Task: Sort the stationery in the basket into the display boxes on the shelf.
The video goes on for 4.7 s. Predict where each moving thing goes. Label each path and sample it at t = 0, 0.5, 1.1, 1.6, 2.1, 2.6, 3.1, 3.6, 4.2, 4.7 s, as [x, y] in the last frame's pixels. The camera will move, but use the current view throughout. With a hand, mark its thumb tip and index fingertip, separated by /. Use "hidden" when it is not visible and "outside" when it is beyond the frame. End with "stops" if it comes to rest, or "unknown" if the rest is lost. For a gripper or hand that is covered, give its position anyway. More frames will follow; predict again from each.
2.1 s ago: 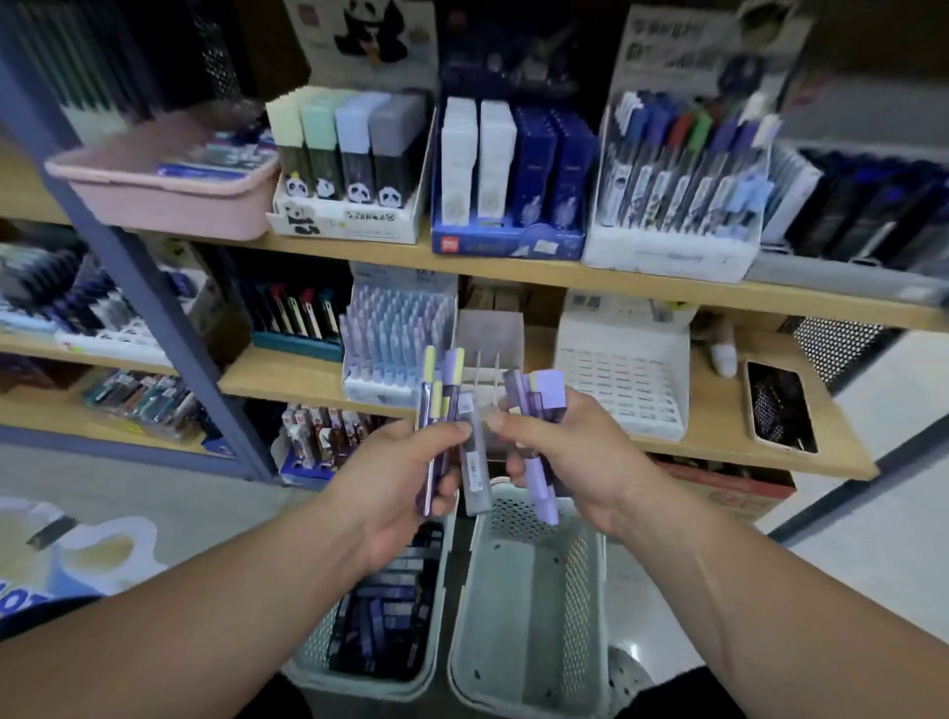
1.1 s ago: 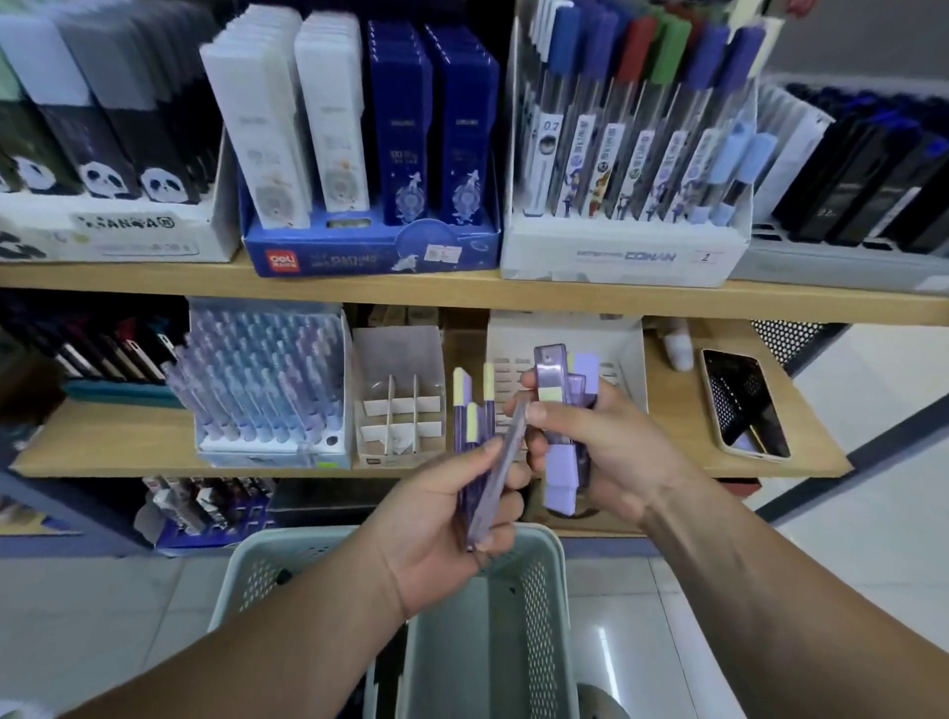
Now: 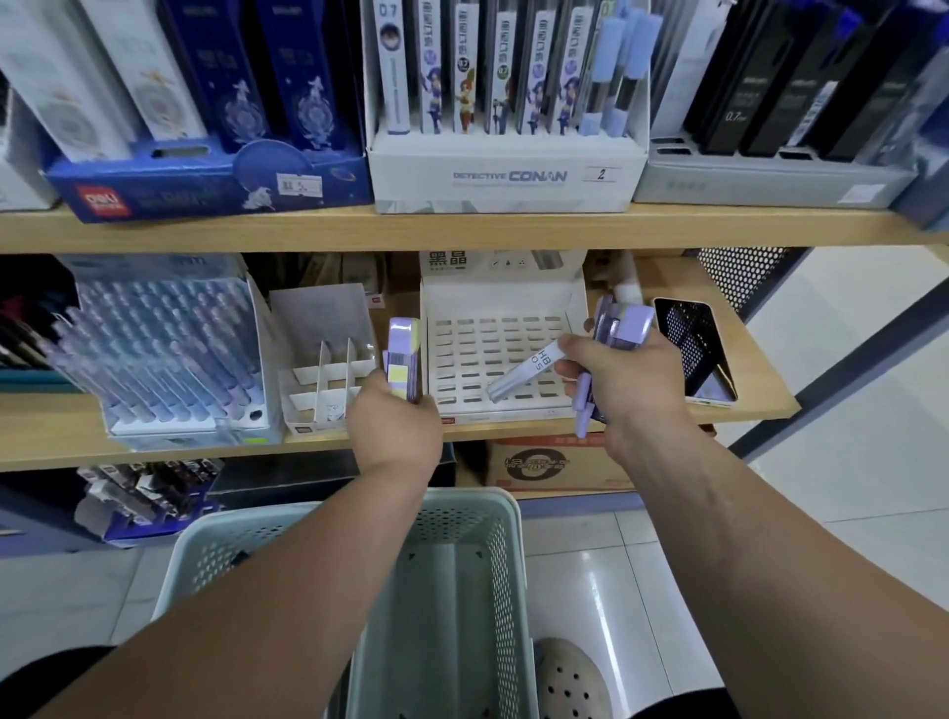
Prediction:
translucent grey lead case: [525, 371] [479, 345] [449, 358] [445, 358] [471, 325] stops
white slotted display box: [501, 344] [503, 408] [501, 412] [498, 408] [517, 384] [541, 364] [547, 357] [534, 361] stops
small white divided display box: [326, 360] [326, 360] [326, 360] [326, 360] [326, 360] [326, 360] [326, 360] [326, 360] [314, 388] [230, 376]
bunch of purple and yellow lead cases: [402, 360] [367, 421] [368, 402] [374, 401] [385, 402] [409, 390] [347, 401] [234, 424] [266, 417] [300, 409]
bunch of lilac-capped lead cases: [611, 353] [540, 309] [488, 316] [493, 330] [493, 341] [542, 361] [471, 380] [366, 405] [399, 421] [374, 406]
left hand: [420, 396]/[410, 385] [410, 475]/[390, 468] [418, 436]/[397, 424] [421, 435]/[399, 424] [432, 438]/[410, 434] [459, 403]/[436, 414] [375, 412]/[369, 439] [265, 433]/[251, 463] [289, 419]/[295, 429] [330, 417]/[349, 431]
right hand: [565, 339]/[583, 336] [493, 327]/[505, 308] [458, 334]/[467, 309] [450, 337]/[460, 320] [451, 335]/[468, 324] [493, 349]/[514, 348] [437, 389]/[444, 374] [339, 416]/[348, 411] [363, 436]/[371, 423] [327, 366]/[334, 365]

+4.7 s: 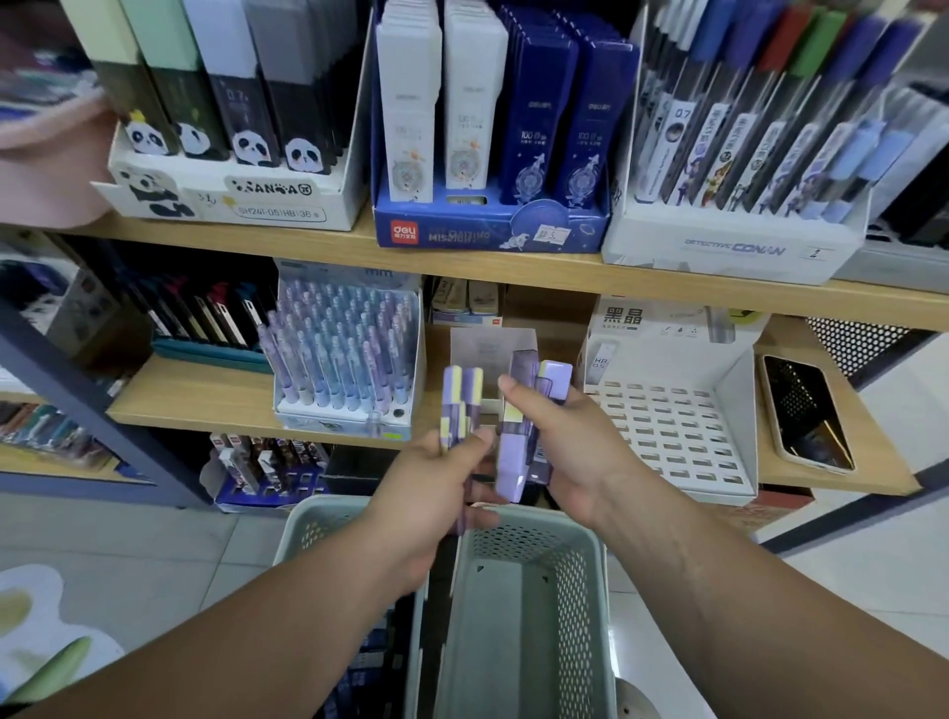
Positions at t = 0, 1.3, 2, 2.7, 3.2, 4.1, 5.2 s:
bunch of purple and yellow lead cases: [460, 415] [403, 419] [405, 432] [399, 425] [415, 423] [428, 415] [397, 415]
bunch of lilac-capped lead cases: [529, 422] [500, 446] [519, 335] [498, 335] [543, 333] [564, 386] [510, 417]
purple lead case with yellow label: hidden [482, 499] [478, 359] [463, 354] [467, 399] stops
purple lead case with yellow label: hidden hidden hidden hidden hidden [511, 413] [505, 493]
left hand: [490, 427]/[495, 441] [462, 438]/[442, 433] [430, 428]/[427, 441] [426, 420]/[423, 433] [441, 423]/[439, 431] [481, 443]/[462, 422] [459, 440]/[435, 425]
right hand: [496, 381]/[493, 381] [455, 463]/[462, 451] [492, 340]/[501, 317] [469, 338]/[484, 328] [506, 311]/[513, 327] [517, 336]/[526, 366] [479, 448]/[469, 435]

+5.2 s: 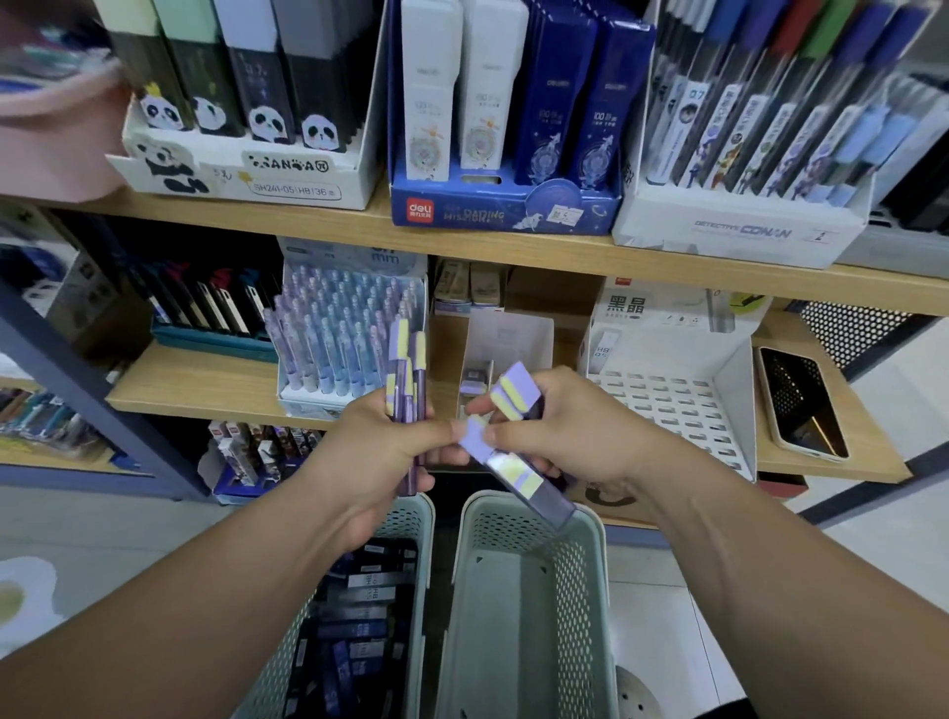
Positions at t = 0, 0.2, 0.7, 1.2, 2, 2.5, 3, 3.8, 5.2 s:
bunch of purple and yellow lead cases: [406, 397] [390, 399] [378, 405] [390, 410] [452, 404] [442, 410] [398, 406] [385, 410] [402, 408]
bunch of lilac-capped lead cases: [517, 400] [559, 331] [499, 333] [533, 324] [569, 378] [579, 365] [599, 304] [508, 332] [492, 329]
purple lead case with yellow label: [515, 473] [513, 388] [472, 352] [471, 370] stops
purple lead case with yellow label: hidden hidden hidden hidden [511, 381] [497, 397] [520, 342] [478, 359] [478, 355]
left hand: [467, 422]/[443, 408] [442, 391]/[427, 406] [418, 393]/[409, 412] [430, 401]/[424, 413] [506, 408]/[501, 400] [487, 419]/[484, 409] [443, 400]/[443, 403] [417, 391]/[433, 409] [431, 390]/[446, 403]
right hand: [487, 431]/[476, 419] [524, 354]/[524, 352] [486, 342]/[488, 331] [502, 339]/[513, 344] [532, 322]/[503, 350] [517, 349]/[516, 344] [569, 317]/[562, 308] [478, 345]/[492, 354] [513, 314]/[506, 306]

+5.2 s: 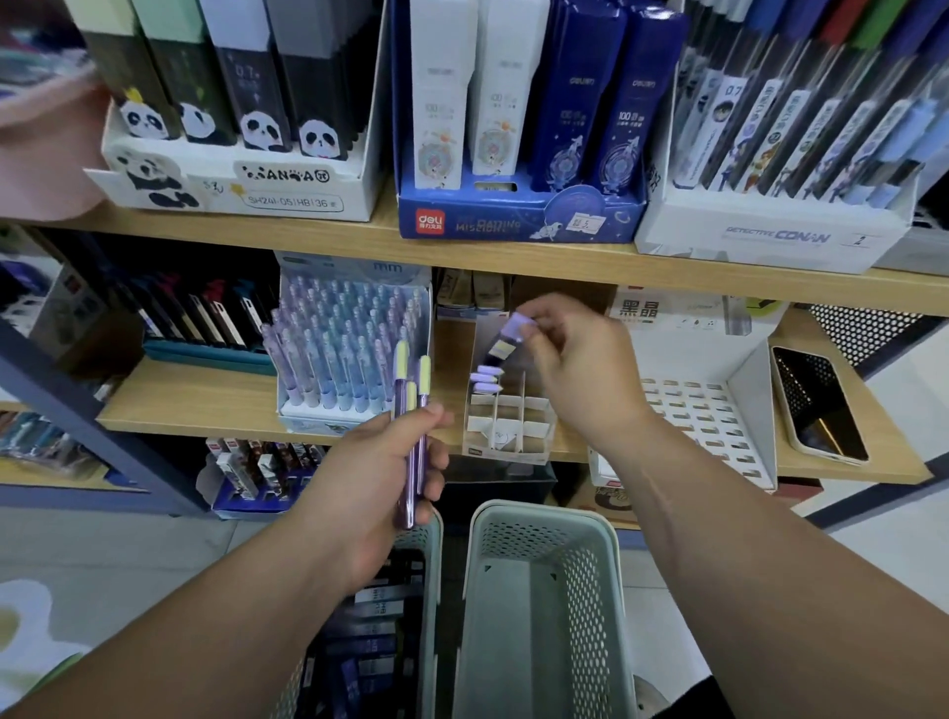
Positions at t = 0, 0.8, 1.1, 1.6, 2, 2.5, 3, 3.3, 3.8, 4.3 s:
bunch of purple and yellow lead cases: [411, 427] [430, 424] [461, 443] [409, 444] [390, 439] [395, 438] [441, 434] [459, 458] [430, 448] [404, 457]
bunch of lilac-capped lead cases: [506, 342] [487, 353] stops
purple lead case with yellow label: hidden hidden [499, 452] [520, 390] [470, 372] [466, 378] [492, 407] stops
purple lead case with yellow label: hidden hidden hidden hidden hidden hidden hidden [481, 422] [533, 389] [506, 409]
left hand: [441, 408]/[457, 420] [456, 414]/[466, 413] [500, 431]/[498, 426] [450, 415]/[441, 440] [416, 393]/[421, 436] [406, 383]/[426, 439] [450, 415]/[465, 426] [486, 429]/[491, 434] [428, 406]/[448, 407] [401, 421]/[412, 417]
right hand: [524, 323]/[516, 315] [486, 333]/[479, 334] [497, 386]/[489, 374] [516, 361]/[517, 356] [498, 351]/[495, 337] [497, 351]/[496, 342] [510, 361]/[503, 356] [487, 375]/[491, 373] [559, 359]/[561, 346] [519, 389]/[524, 380]

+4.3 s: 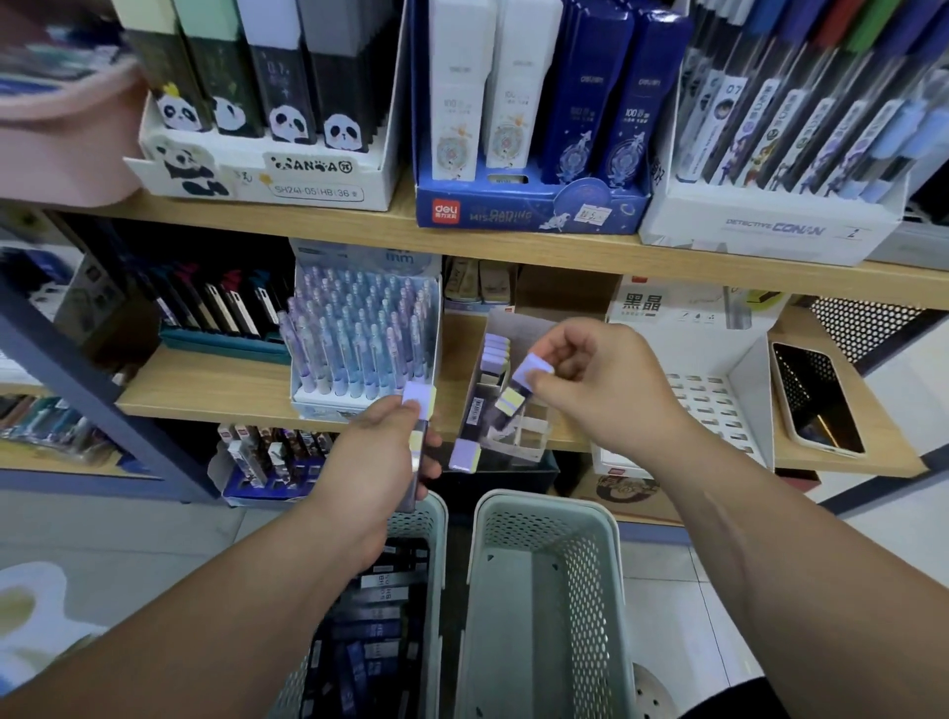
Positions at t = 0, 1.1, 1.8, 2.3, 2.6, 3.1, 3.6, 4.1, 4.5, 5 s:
small white divided display box: [510, 388] [510, 388] [535, 383] [529, 380] [519, 383] [521, 390] [521, 393] [522, 382] stops
bunch of purple and yellow lead cases: [414, 442] [454, 412] [494, 376] [483, 404] [499, 423] [502, 384] stops
purple lead case with yellow label: [513, 396] [490, 374] [516, 394] [516, 394] hidden hidden hidden hidden hidden hidden
left hand: [412, 407]/[422, 404] [449, 377]/[468, 375] [499, 366]/[514, 363] [483, 395]/[487, 390] [492, 421]/[499, 414] [492, 371]/[499, 356] [486, 375]/[499, 347] [509, 368]/[498, 328] [482, 384]/[468, 342] [273, 576]/[239, 571]
right hand: [526, 377]/[531, 367] [518, 354]/[501, 347] [575, 343]/[583, 307] [577, 357]/[578, 314] [573, 365]/[565, 329] [579, 374]/[567, 330] [577, 376]/[566, 328] [570, 375]/[571, 313] [584, 379]/[581, 335] [433, 591]/[436, 551]

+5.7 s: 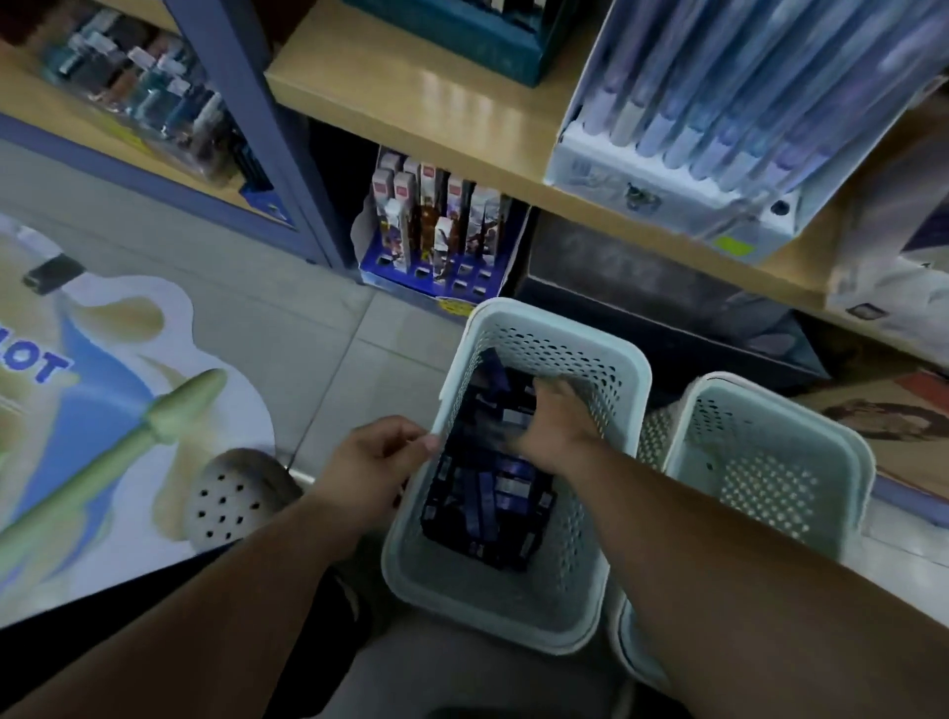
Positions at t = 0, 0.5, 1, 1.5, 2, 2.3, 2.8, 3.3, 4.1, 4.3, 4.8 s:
bunch of blue and grey lead cases: hidden hidden hidden [492, 462] [511, 446] [542, 437] [610, 432] [902, 480] outside outside outside
dark blue lead case: hidden hidden hidden hidden [510, 482] [531, 462] [582, 425] [827, 413] outside outside outside
left hand: [434, 437]/[430, 454] [435, 436]/[433, 451] [436, 435]/[429, 453] [436, 434]/[430, 452] [439, 434]/[427, 437] [488, 373]/[474, 399] [591, 458]/[599, 421] [847, 484]/[922, 455] outside outside outside
right hand: [487, 436]/[534, 379] [477, 465]/[518, 400] [490, 466]/[506, 428] [462, 489]/[486, 441] [485, 474]/[501, 451] [501, 451]/[502, 432] [571, 407]/[565, 400] [847, 447]/[804, 397] outside outside outside

